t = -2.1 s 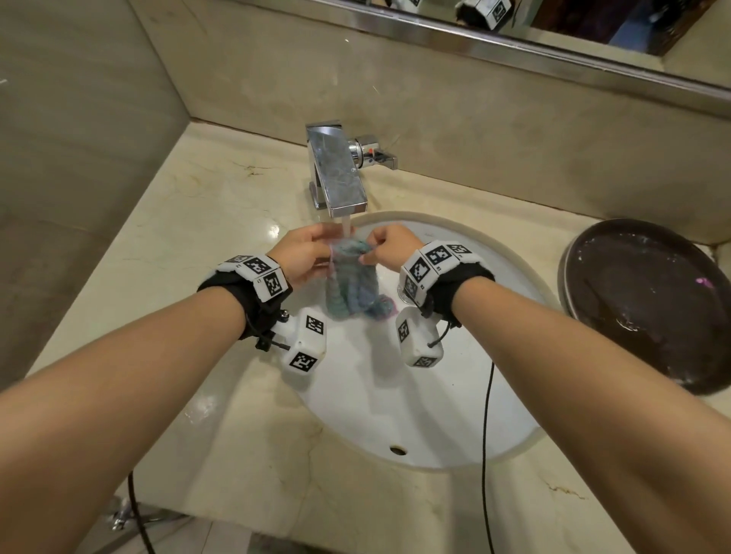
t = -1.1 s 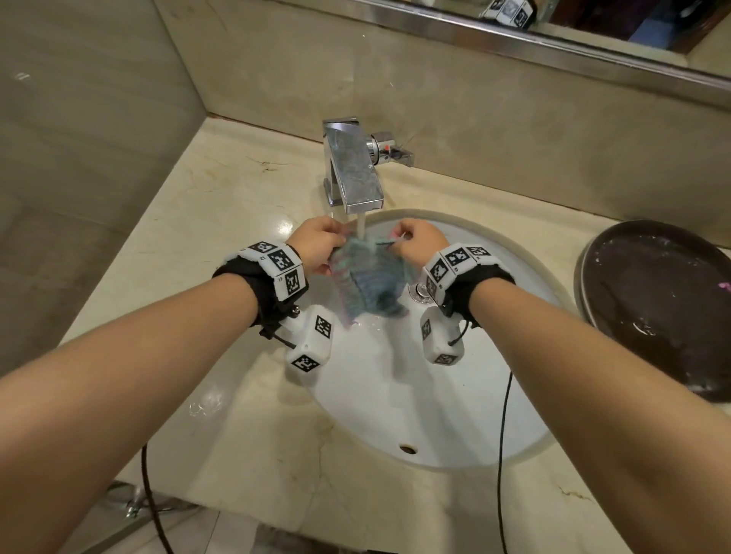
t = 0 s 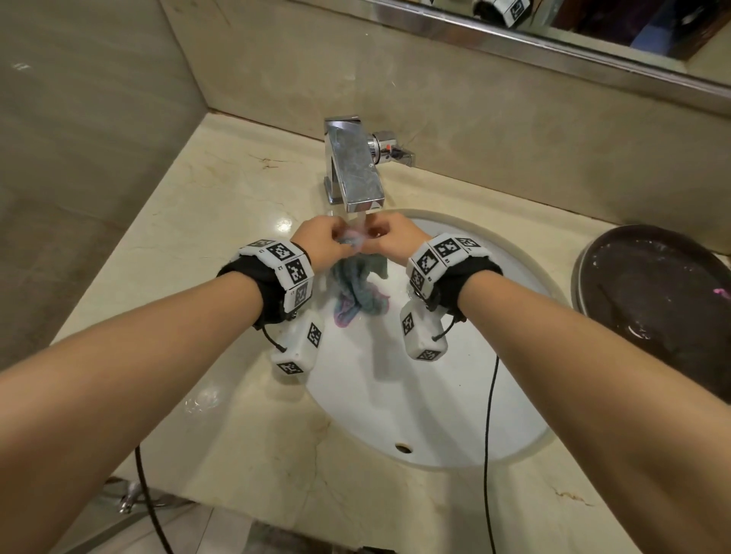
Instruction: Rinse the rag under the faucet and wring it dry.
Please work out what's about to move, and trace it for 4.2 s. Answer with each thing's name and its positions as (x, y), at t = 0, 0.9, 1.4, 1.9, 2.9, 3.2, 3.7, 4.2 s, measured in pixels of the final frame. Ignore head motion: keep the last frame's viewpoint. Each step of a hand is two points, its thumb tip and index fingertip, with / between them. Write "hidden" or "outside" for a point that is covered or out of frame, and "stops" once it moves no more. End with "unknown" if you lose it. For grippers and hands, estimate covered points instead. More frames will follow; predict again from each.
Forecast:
left hand: (358, 248)/(350, 238) (349, 238)/(349, 231) (331, 243)/(339, 249) (349, 242)/(354, 238) (347, 237)/(353, 237) (332, 249)/(329, 250) (352, 243)/(346, 233) (332, 250)/(332, 246)
right hand: (352, 246)/(355, 242) (363, 252)/(365, 236) (368, 250)/(367, 248) (368, 254)/(377, 252) (377, 266)/(377, 255) (373, 249)/(374, 254) (357, 248)/(359, 241) (366, 246)/(369, 251)

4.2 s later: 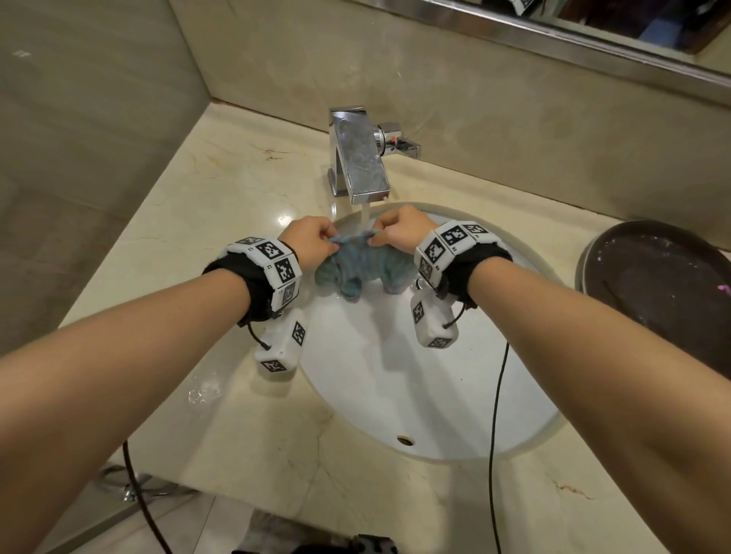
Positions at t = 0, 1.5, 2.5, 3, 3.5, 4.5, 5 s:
blue and pink striped rag: (363, 264) (363, 256) (360, 261) (368, 268) (367, 262) (365, 246) (349, 272)
left hand: (336, 242)/(336, 239) (347, 230)/(335, 231) (331, 241)/(323, 230) (358, 240)/(353, 232) (353, 258)/(345, 237) (330, 215)/(328, 220) (349, 232)/(342, 228)
right hand: (370, 239)/(373, 244) (382, 243)/(386, 238) (380, 236)/(383, 236) (380, 256)/(372, 232) (364, 237)/(357, 228) (375, 218)/(379, 222) (414, 188)/(421, 165)

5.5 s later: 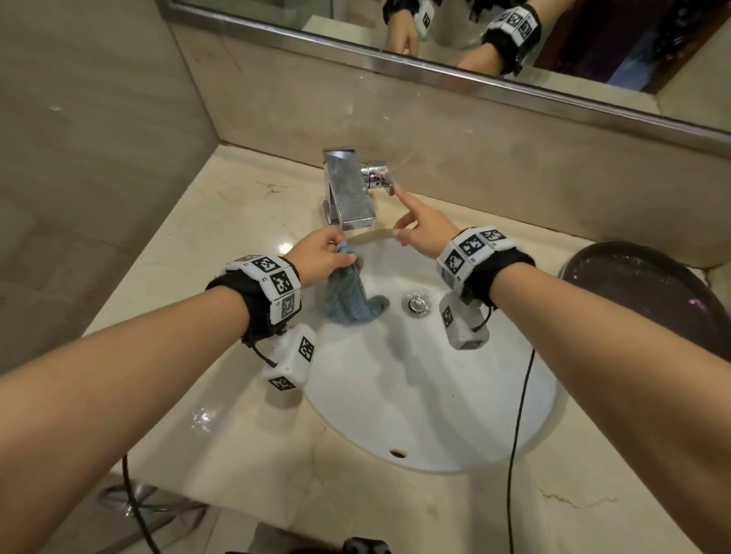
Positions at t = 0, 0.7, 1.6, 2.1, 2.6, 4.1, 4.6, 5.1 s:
blue and pink striped rag: (347, 291) (319, 291) (403, 250) (453, 234) (443, 240) (437, 237) (458, 236) (434, 246)
left hand: (356, 253)/(347, 250) (322, 238)/(313, 238) (419, 277)/(411, 249) (431, 243)/(443, 240) (427, 241)/(446, 225) (418, 263)/(412, 254) (461, 277)/(452, 266) (425, 234)/(421, 231)
right hand: (392, 231)/(393, 187) (329, 332)/(336, 317) (417, 240)/(413, 228) (480, 247)/(483, 228) (434, 274)/(426, 264) (445, 250)/(434, 218) (461, 235)/(455, 215) (431, 269)/(443, 270)

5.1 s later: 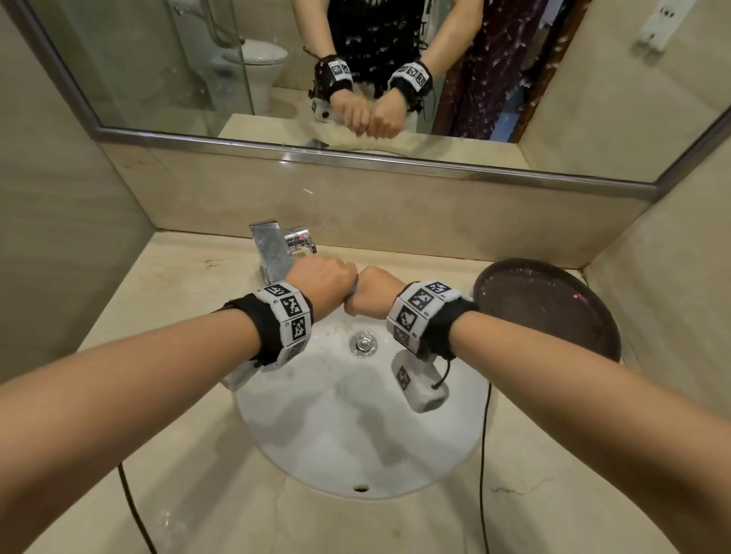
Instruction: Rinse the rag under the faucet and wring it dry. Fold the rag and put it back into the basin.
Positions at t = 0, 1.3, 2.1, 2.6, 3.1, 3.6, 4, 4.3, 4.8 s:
blue and pink striped rag: (352, 289) (359, 286) (355, 287) (303, 266) (196, 294) (143, 336) (43, 371) (47, 359) (70, 338)
left hand: (343, 280)/(340, 279) (350, 282)/(348, 279) (351, 292)/(356, 268) (312, 284)/(298, 255) (186, 323)/(160, 328) (103, 343)/(82, 326) (22, 348)/(18, 353) outside outside
right hand: (353, 308)/(360, 307) (363, 295)/(370, 301) (353, 311)/(360, 306) (319, 282)/(320, 258) (233, 250)/(235, 256) (85, 280)/(114, 308) outside outside (39, 204)/(38, 234)

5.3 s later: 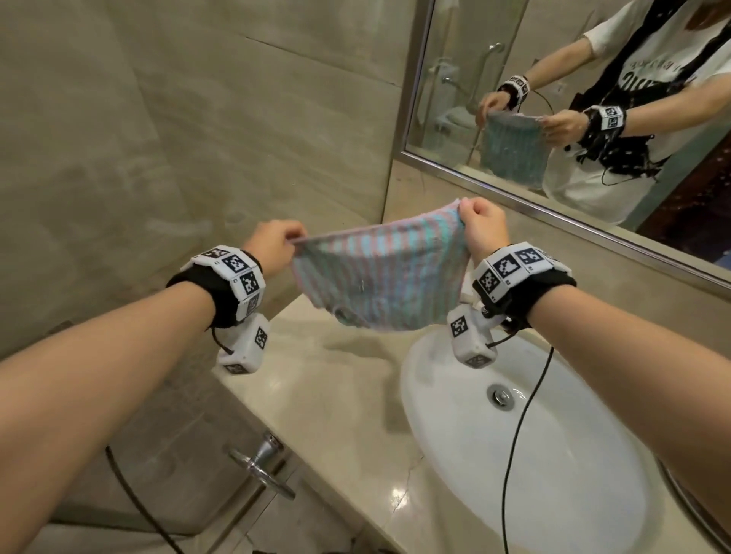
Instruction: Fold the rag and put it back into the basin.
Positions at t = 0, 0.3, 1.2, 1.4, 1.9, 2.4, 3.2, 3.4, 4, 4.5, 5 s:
blue and pink striped rag: (383, 274) (368, 279) (342, 289) (347, 271) (348, 343) (344, 352) (342, 346) (343, 348) (332, 283) (339, 358) (318, 360)
left hand: (287, 246)/(305, 241) (287, 244)/(300, 239) (272, 249)/(277, 243) (279, 237)/(281, 231) (284, 346)/(287, 353) (283, 331)/(284, 339) (290, 364)/(274, 371) (287, 379)/(278, 382) (254, 284)/(259, 274) (275, 385)/(274, 380) (265, 352)/(266, 357)
right hand: (460, 202)/(458, 218) (447, 231)/(446, 247) (422, 237)/(417, 245) (432, 222)/(427, 230) (426, 317)/(425, 322) (414, 325)/(410, 331) (400, 347)/(406, 358) (400, 344)/(411, 350) (404, 258)/(408, 258) (406, 361)/(411, 360) (353, 323)/(350, 324)

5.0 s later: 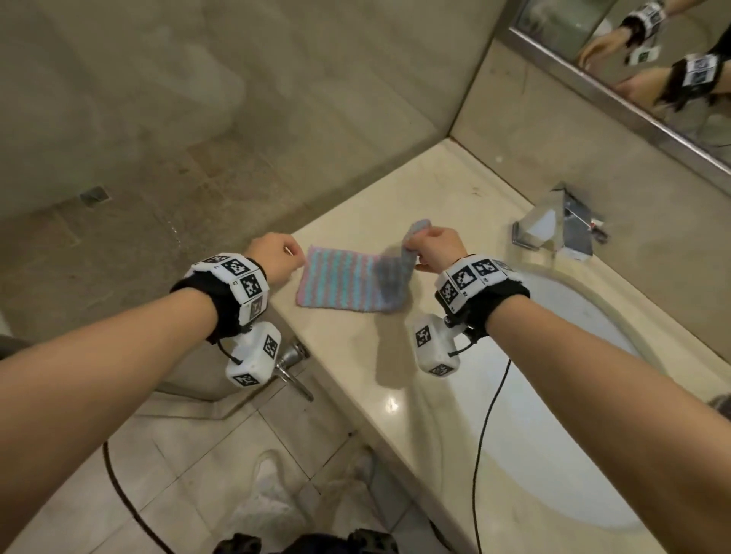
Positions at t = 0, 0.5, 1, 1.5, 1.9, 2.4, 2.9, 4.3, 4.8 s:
blue and pink striped rag: (360, 278) (344, 278) (351, 271) (342, 274) (347, 274) (338, 271) (340, 273) (340, 273) (405, 244)
left hand: (303, 258)/(304, 263) (317, 272)/(314, 271) (337, 270)/(312, 258) (306, 283)/(308, 274) (325, 259)/(316, 257) (315, 244)/(310, 245) (313, 280)/(303, 262) (304, 269)/(309, 260) (364, 237)/(351, 251)
right hand: (406, 244)/(402, 246) (374, 257)/(368, 265) (377, 272)/(385, 264) (373, 272)/(379, 262) (376, 269)/(381, 261) (361, 277)/(368, 262) (359, 281)/(366, 257) (360, 266)/(371, 265) (412, 224)/(428, 225)

